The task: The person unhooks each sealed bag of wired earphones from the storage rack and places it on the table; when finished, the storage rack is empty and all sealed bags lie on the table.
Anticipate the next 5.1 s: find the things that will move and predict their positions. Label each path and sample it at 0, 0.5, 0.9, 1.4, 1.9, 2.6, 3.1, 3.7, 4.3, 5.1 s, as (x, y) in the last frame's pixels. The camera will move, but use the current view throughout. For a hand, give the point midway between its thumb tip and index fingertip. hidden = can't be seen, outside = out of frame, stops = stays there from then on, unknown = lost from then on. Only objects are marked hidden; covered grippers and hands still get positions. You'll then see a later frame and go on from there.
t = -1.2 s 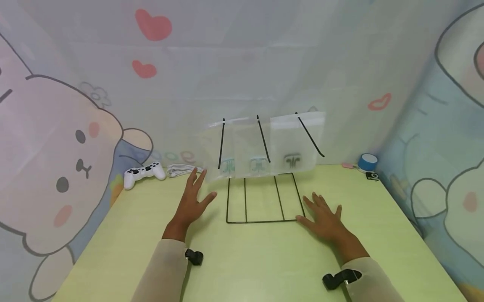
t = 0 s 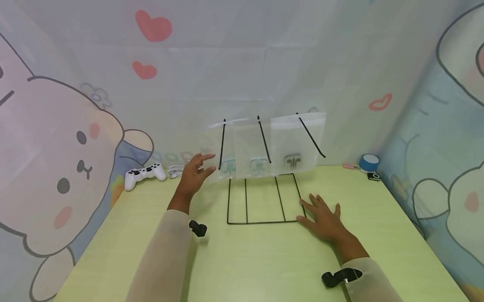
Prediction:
sealed bag with teal earphones: (224, 151) (224, 151) (222, 151) (214, 154) (212, 156) (207, 161) (202, 163) (198, 165) (199, 167) (194, 171)
left hand: (215, 161) (219, 161) (216, 158) (210, 157) (206, 157) (200, 162) (197, 163) (192, 165) (192, 166) (189, 169)

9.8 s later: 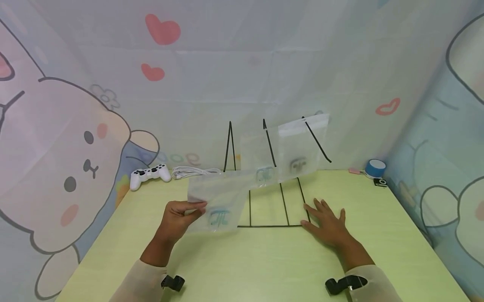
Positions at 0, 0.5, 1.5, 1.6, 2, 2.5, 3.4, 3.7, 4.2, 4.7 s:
sealed bag with teal earphones: (218, 200) (218, 198) (206, 197) (206, 196) (205, 196) (207, 196) (207, 198) stops
left hand: (207, 205) (208, 197) (199, 192) (199, 191) (200, 190) (201, 190) (203, 192) (203, 192) (198, 190) (206, 182)

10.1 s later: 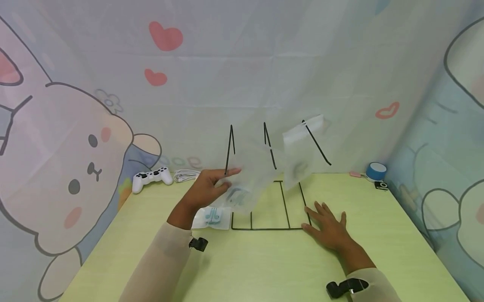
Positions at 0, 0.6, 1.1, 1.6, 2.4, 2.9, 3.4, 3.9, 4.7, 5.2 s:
sealed bag with light blue earphones: (250, 176) (254, 186) (257, 192) (258, 197) (253, 200) (249, 200) (239, 199) (223, 198) (190, 196) (173, 202)
left hand: (235, 176) (237, 184) (239, 190) (240, 193) (239, 197) (235, 195) (226, 194) (213, 193) (184, 192) (168, 198)

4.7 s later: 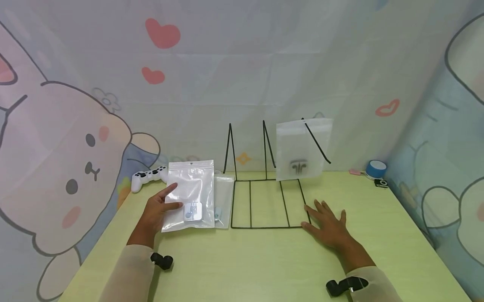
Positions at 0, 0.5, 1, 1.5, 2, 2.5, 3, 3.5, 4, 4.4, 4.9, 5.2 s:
sealed bag with light blue earphones: (189, 195) (172, 201) (163, 203) (163, 205) stops
left hand: (183, 190) (168, 197) (160, 198) (160, 198) (161, 198) (159, 199) (166, 194) (183, 191) (203, 192) (217, 194) (232, 197) (242, 201)

